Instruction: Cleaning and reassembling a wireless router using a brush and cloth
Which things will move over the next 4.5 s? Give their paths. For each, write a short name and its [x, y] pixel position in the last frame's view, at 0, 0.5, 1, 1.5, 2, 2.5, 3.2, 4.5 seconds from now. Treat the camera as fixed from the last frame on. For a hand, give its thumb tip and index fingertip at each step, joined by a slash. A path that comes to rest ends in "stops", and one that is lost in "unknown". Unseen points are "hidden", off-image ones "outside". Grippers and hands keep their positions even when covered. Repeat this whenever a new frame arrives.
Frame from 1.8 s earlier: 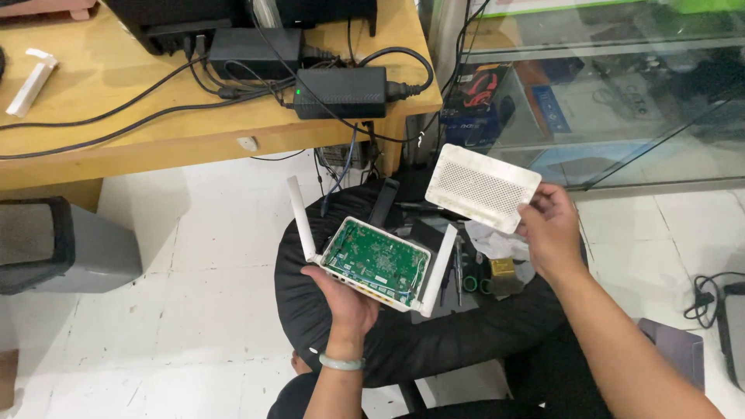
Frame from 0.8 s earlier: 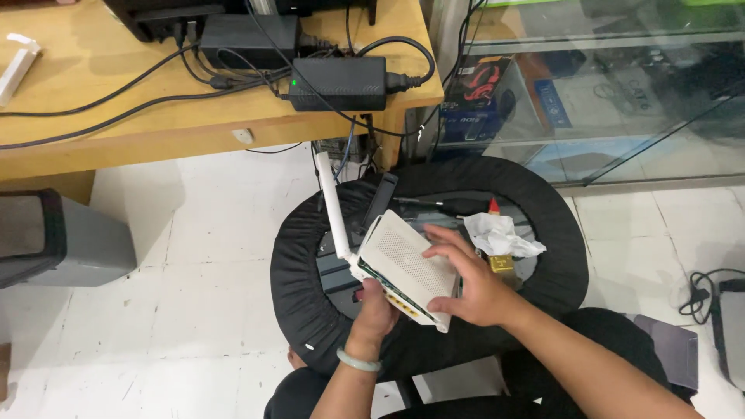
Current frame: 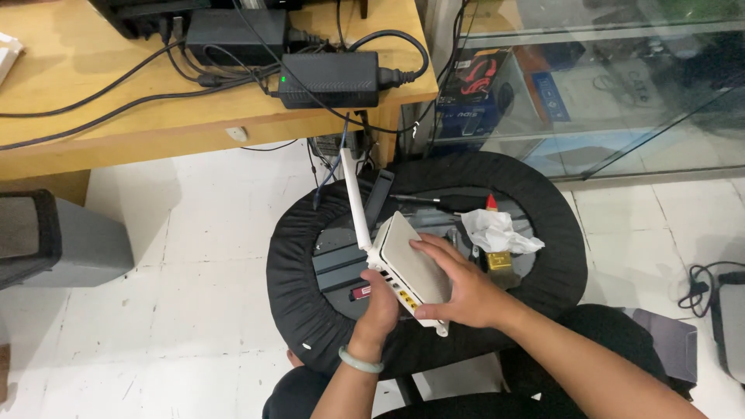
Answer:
white perforated router cover: [416, 264] [413, 265] [407, 268] [409, 266] [412, 267] [408, 274] [406, 275] [412, 294]
left hand: [369, 233]/[398, 250] [378, 245]/[394, 243] [387, 268]/[394, 240] [390, 251]/[396, 236] [391, 243]/[397, 240] [359, 251]/[402, 245] [366, 246]/[370, 232] [361, 252]/[388, 248]
right hand: [415, 317]/[414, 245] [414, 324]/[410, 249] [409, 327]/[405, 248] [411, 317]/[405, 248] [414, 306]/[405, 250] [440, 271]/[433, 227] [431, 287]/[436, 233] [421, 297]/[436, 274]

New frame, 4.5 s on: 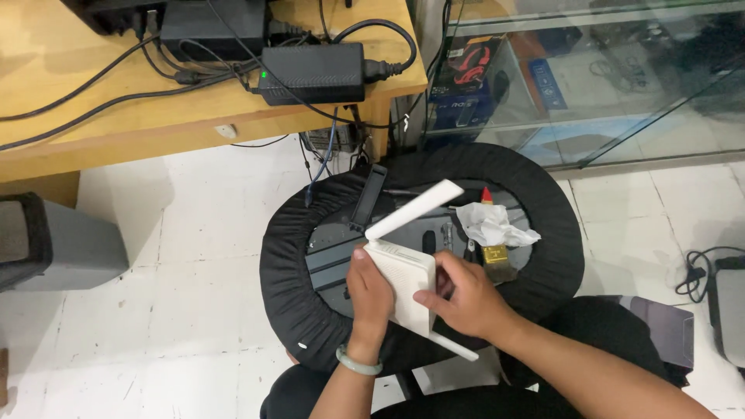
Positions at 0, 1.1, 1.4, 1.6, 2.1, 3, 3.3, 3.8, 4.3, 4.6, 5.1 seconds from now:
white router body with antennas: [402, 287] [421, 280] [413, 279] [418, 271] [416, 284] [409, 287] [415, 282] [430, 279] [445, 311] [430, 301] [425, 275]
white perforated router cover: [406, 291] [422, 271] [418, 271] [425, 264] [422, 275] [415, 277] [419, 273] [432, 269] [456, 307] [436, 297] [431, 267]
left hand: [353, 250]/[381, 244] [376, 284]/[393, 249] [368, 271]/[392, 241] [376, 257]/[386, 241] [400, 293]/[399, 239] [416, 300]/[396, 269] [424, 300]/[401, 267] [413, 304]/[403, 267] [391, 262]/[414, 234] [382, 241]/[433, 245] [411, 294]/[388, 240]
right hand: [415, 294]/[430, 270] [432, 305]/[442, 273] [419, 303]/[433, 286] [419, 290]/[440, 280] [421, 312]/[435, 288] [414, 309]/[429, 280] [428, 299]/[427, 274] [447, 290]/[445, 266] [459, 228]/[440, 243] [438, 233]/[426, 255] [417, 301]/[419, 252]

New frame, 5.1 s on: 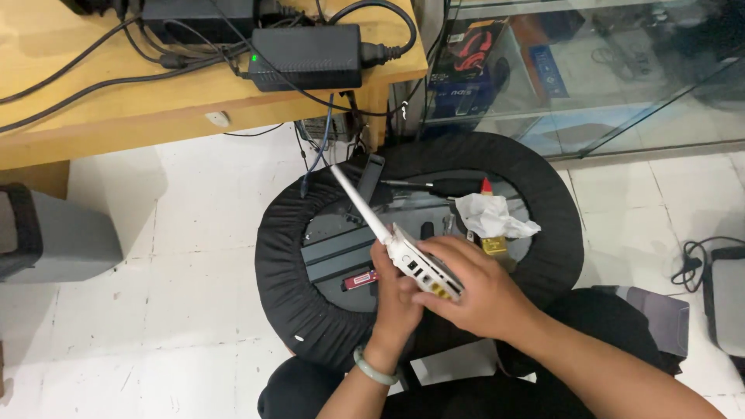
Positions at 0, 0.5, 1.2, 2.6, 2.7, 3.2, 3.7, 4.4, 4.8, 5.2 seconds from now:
white router body with antennas: [424, 269] [450, 266] [450, 269] [437, 264] [441, 253] [421, 271] [422, 272] [424, 275] [425, 267] [425, 279]
white perforated router cover: [431, 261] [455, 258] [457, 261] [438, 248] [442, 239] [419, 259] [421, 256] [423, 260] [426, 252] [424, 266]
left hand: [410, 289]/[386, 233] [428, 271]/[414, 236] [428, 276]/[419, 246] [410, 279]/[390, 235] [413, 265]/[392, 225] [433, 290]/[428, 247] [417, 285]/[417, 261] [434, 287]/[428, 268] [423, 281]/[420, 264] [431, 289]/[428, 266]
right hand: [416, 296]/[419, 246] [431, 273]/[438, 239] [434, 283]/[442, 253] [442, 284]/[455, 254] [447, 270]/[458, 242] [432, 274]/[432, 258] [438, 292]/[431, 261] [431, 290]/[429, 266] [452, 285]/[449, 251] [438, 297]/[439, 258]

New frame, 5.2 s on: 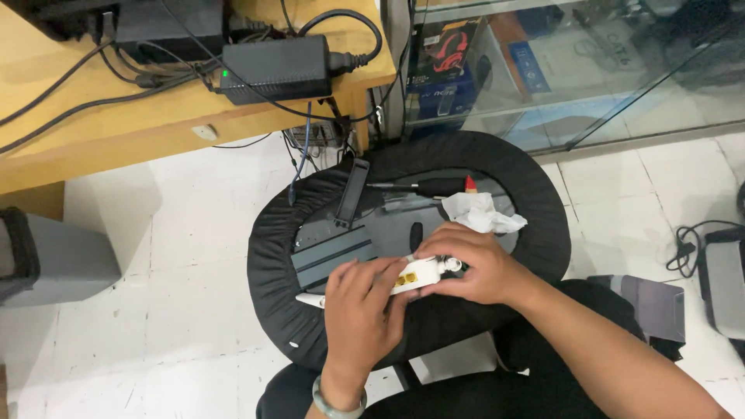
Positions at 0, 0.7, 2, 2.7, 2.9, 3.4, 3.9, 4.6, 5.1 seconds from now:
white router body with antennas: [405, 276] [401, 276] [404, 287] [396, 276] [396, 268] [385, 252] [428, 303] [451, 331] [386, 314]
white perforated router cover: [404, 263] [403, 261] [401, 276] [394, 265] [396, 256] [386, 245] [438, 303] [465, 334] [386, 314]
crumpled white cloth: [482, 213] [482, 213] [482, 213] [482, 213] [482, 213] [482, 213] [482, 213] [482, 213] [460, 211]
left hand: [411, 285]/[407, 263] [405, 287]/[398, 266] [365, 326]/[348, 298] [372, 298]/[356, 254] [371, 288]/[340, 236] [406, 304]/[327, 230] [430, 346]/[408, 250] [448, 357]/[470, 283] [333, 275]/[417, 258]
right hand: [419, 293]/[418, 254] [424, 304]/[414, 235] [425, 302]/[420, 250] [423, 289]/[424, 261] [415, 291]/[421, 266] [404, 276]/[384, 268] [456, 309]/[433, 282] [476, 223]/[447, 214] [469, 217]/[467, 196]

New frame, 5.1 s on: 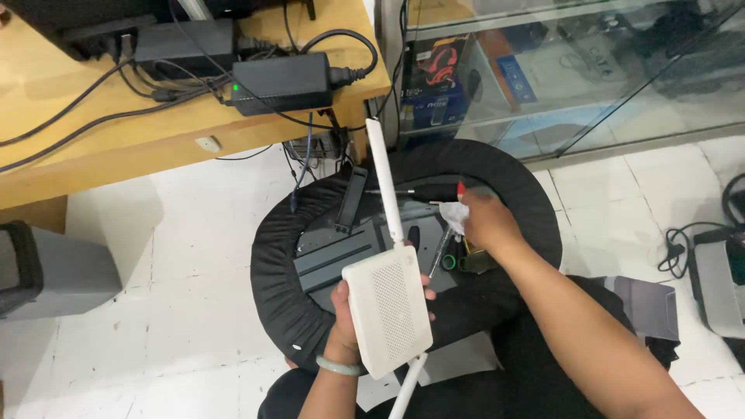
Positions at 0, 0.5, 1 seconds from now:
white router body with antennas: [388, 311] [400, 310] [410, 312]
white perforated router cover: [388, 311] [400, 310] [410, 312]
crumpled white cloth: [456, 215] [422, 233] [428, 229]
left hand: [337, 274]/[416, 258] [346, 278]/[423, 262] [368, 269]/[441, 267]
right hand: [465, 221]/[463, 201] [439, 232]/[437, 226] [421, 242]/[418, 244]

